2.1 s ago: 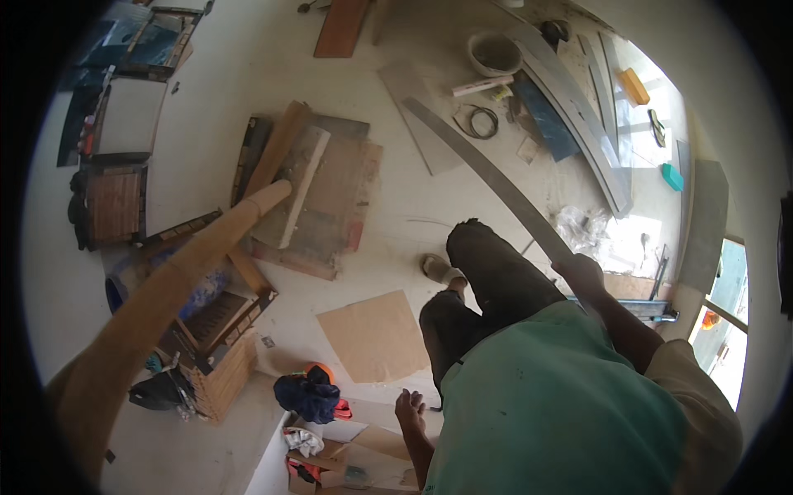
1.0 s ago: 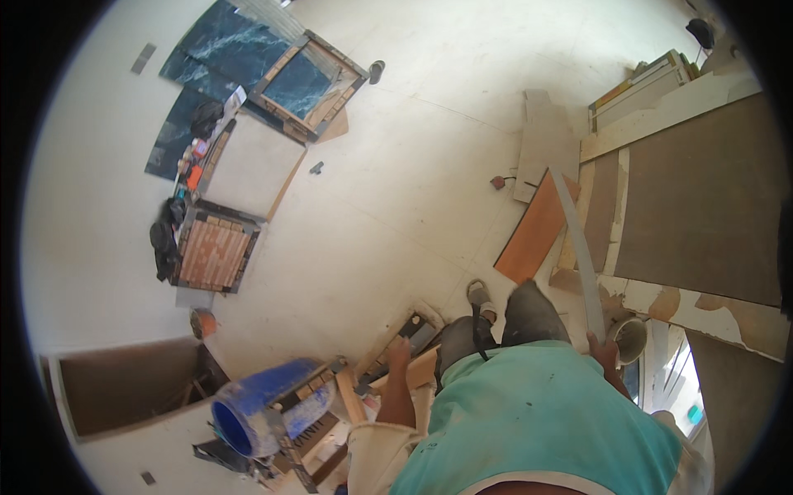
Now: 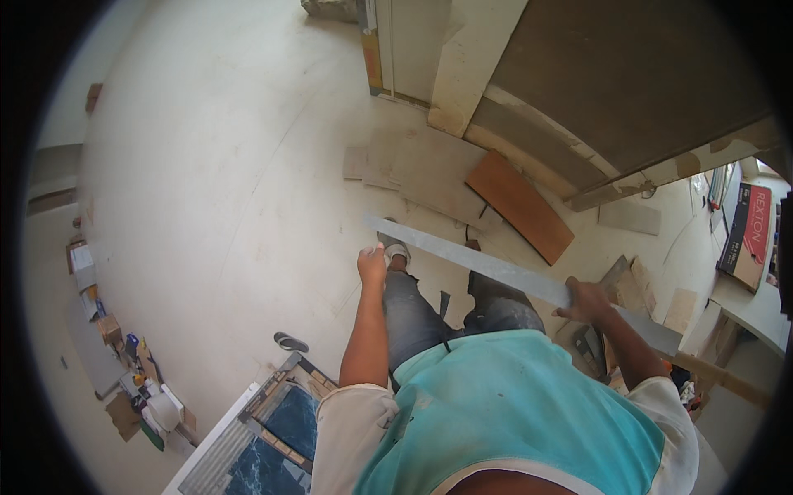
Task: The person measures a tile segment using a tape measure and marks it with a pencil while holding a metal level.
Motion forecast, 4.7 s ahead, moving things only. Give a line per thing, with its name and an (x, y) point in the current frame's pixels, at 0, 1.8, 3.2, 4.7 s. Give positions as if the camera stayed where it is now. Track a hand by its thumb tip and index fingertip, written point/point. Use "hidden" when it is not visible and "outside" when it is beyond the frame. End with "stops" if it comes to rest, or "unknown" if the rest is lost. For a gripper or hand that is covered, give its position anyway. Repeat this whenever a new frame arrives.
long narrow grey tile strip: (514, 276) (477, 184) (489, 192) (489, 192)
tape measure with wrist strap: (472, 244) (472, 244) (443, 173) (488, 191)
left hand: (380, 243)/(371, 247) (376, 142)/(374, 146) (433, 164)/(444, 173) (378, 143)/(374, 142)
right hand: (556, 313)/(570, 286) (487, 236)/(500, 225) (436, 192)/(441, 166) (478, 196)/(487, 185)

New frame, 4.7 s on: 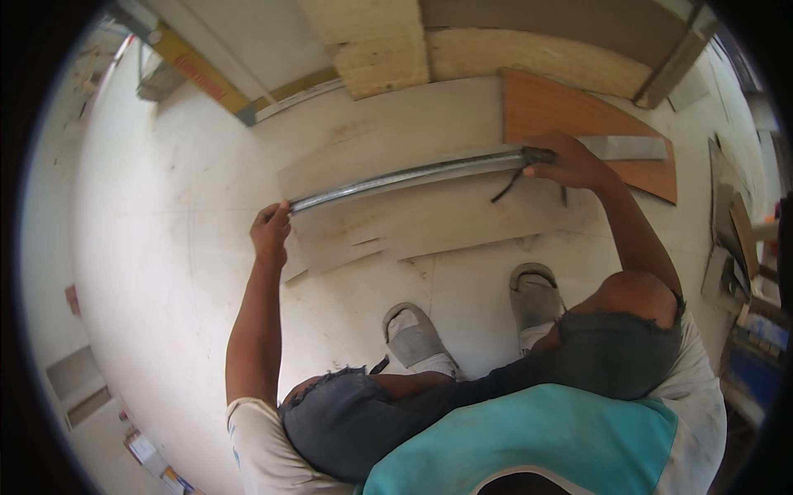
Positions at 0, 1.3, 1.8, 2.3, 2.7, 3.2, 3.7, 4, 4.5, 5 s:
tape measure with wrist strap: (537, 156) (584, 157) (587, 159) (592, 168) (562, 184) (433, 219) (425, 210) (428, 218) (409, 218) (418, 223)
black marking pencil with white end: (564, 196) (564, 196) (571, 189) (579, 183) (585, 178) (596, 220) (491, 208) (470, 216) (436, 228) (405, 240)
left hand: (290, 203)/(286, 205) (349, 184)/(344, 191) (353, 183)/(347, 190) (355, 181)/(347, 188) (354, 181)/(346, 188) (360, 182)/(352, 189) (353, 181)/(347, 190) (344, 188)/(340, 193) (340, 195)/(335, 202) (366, 196)/(357, 202)
right hand: (533, 175)/(532, 144) (574, 185)/(591, 143) (586, 186)/(600, 147) (589, 195)/(613, 158) (593, 198)/(593, 179) (616, 239)/(612, 228) (510, 246)/(507, 245) (441, 236)/(450, 224) (410, 240)/(414, 217) (412, 247)/(418, 198)

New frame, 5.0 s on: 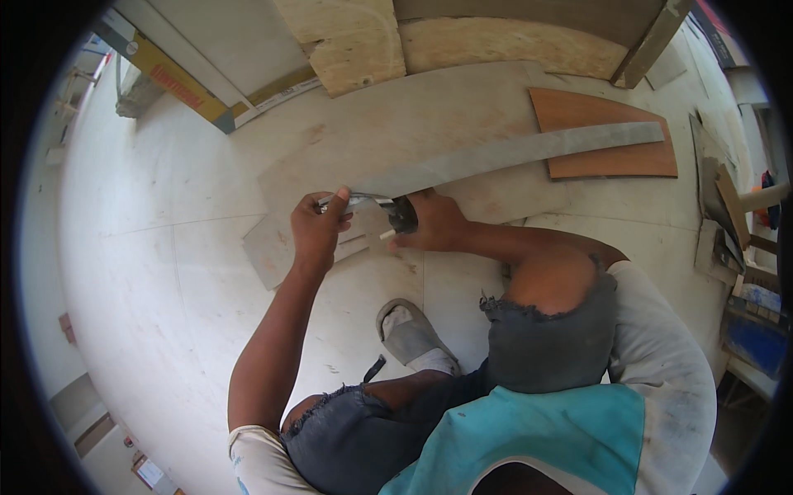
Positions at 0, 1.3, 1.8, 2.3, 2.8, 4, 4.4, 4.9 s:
tape measure with wrist strap: (403, 214) (468, 172) (520, 165) (508, 160) (498, 162) (506, 157) (513, 157) (520, 160)
black marking pencil with white end: (390, 234) (475, 142) (529, 136) (518, 133) (505, 136) (540, 78) (437, 158) (415, 195)
left hand: (347, 189)/(338, 197) (361, 186)/(347, 192) (291, 216)/(283, 221) (290, 218)/(261, 225) (484, 220)/(475, 171) (510, 196)/(482, 162) (509, 192)/(487, 166) (518, 199)/(491, 164)
right hand: (398, 239)/(400, 188) (477, 139)/(462, 172) (531, 136)/(511, 158) (517, 133)/(504, 155) (516, 134)/(504, 155) (518, 85)/(522, 106) (419, 155)/(419, 165) (391, 202)/(392, 194)

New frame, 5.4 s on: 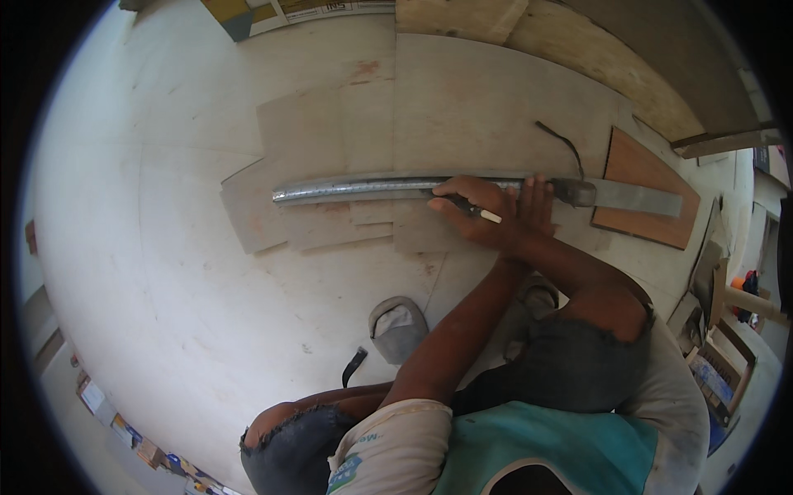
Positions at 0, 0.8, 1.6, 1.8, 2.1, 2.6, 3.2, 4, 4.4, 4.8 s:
tape measure with wrist strap: (575, 192) hidden (579, 188) (576, 181) (557, 192) (560, 203) (587, 272) (576, 218) (573, 200) (567, 195)
black marking pencil with white end: (466, 205) (460, 212) (501, 172) (532, 167) (602, 166) (608, 185) (623, 178) (615, 206) (622, 203) (622, 202)
right hand: (436, 207)/(439, 191) (432, 213)/(436, 199) (471, 166)/(470, 158) (504, 153)/(500, 146) (577, 146)/(573, 135) (594, 172)/(588, 164) (601, 163)/(592, 154) (598, 193)/(588, 186) (607, 187)/(597, 182) (607, 186)/(597, 182)

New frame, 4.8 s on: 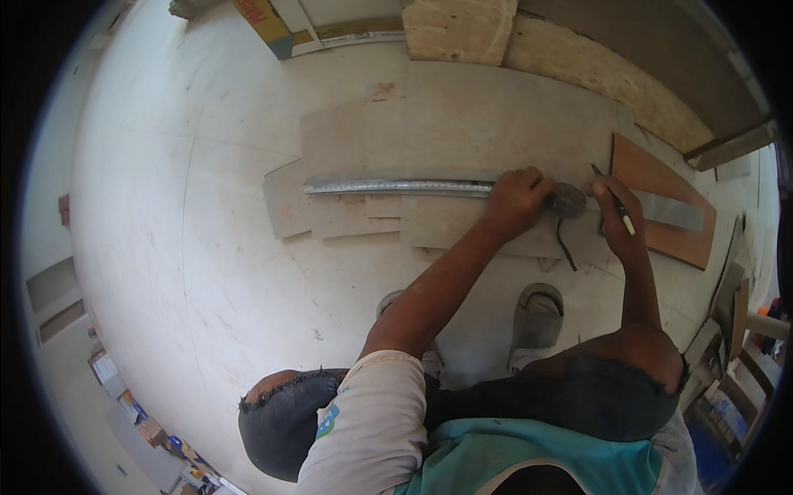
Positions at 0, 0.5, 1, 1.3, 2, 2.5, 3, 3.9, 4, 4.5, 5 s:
tape measure with wrist strap: (566, 200) (568, 194) (549, 203) (577, 200) (579, 204) (579, 204) (582, 216) (482, 224) (481, 224) (577, 237) (575, 237)
black marking pencil with white end: (616, 202) (619, 204) (569, 190) (517, 184) (463, 196) (462, 200) (488, 160) (462, 189) (464, 185) (465, 185) (464, 192)
left hand: (539, 199)/(551, 186) (541, 199)/(552, 180) (549, 203)/(555, 184) (548, 205)/(553, 187) (549, 205)/(553, 187) (549, 204)/(553, 188) (559, 219)/(556, 200) (548, 245)/(551, 233) stops
right hand: (599, 185)/(592, 184) (603, 189)/(595, 185) (541, 179)/(534, 167) (486, 180)/(486, 172) (435, 204)/(442, 192) (437, 207)/(440, 193) (452, 165)/(458, 162) (440, 201)/(443, 197) (440, 196)/(443, 192) (441, 194)/(444, 189) (441, 201)/(444, 194)

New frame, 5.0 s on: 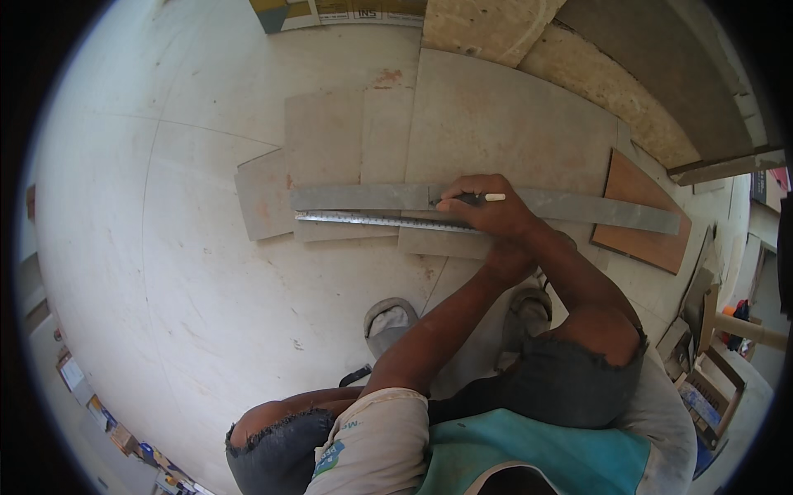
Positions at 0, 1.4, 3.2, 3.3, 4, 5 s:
long narrow grey tile strip: (528, 202) (528, 202) (511, 199) (507, 199) (662, 150) hidden
tape measure with wrist strap: (564, 244) (576, 269) (578, 148) stops
black marking pencil with white end: (471, 198) (610, 183) (589, 163) (589, 163) (589, 163) hidden
left hand: (546, 250)/(542, 239) (558, 269)/(571, 256) (344, 196)/(335, 203) (336, 197)/(330, 206) (264, 91)/(294, 91) unknown
right hand: (446, 206)/(447, 198) (587, 164)/(580, 159) (561, 179)/(582, 134) (566, 191)/(588, 146) (636, 258)/(656, 219) unknown

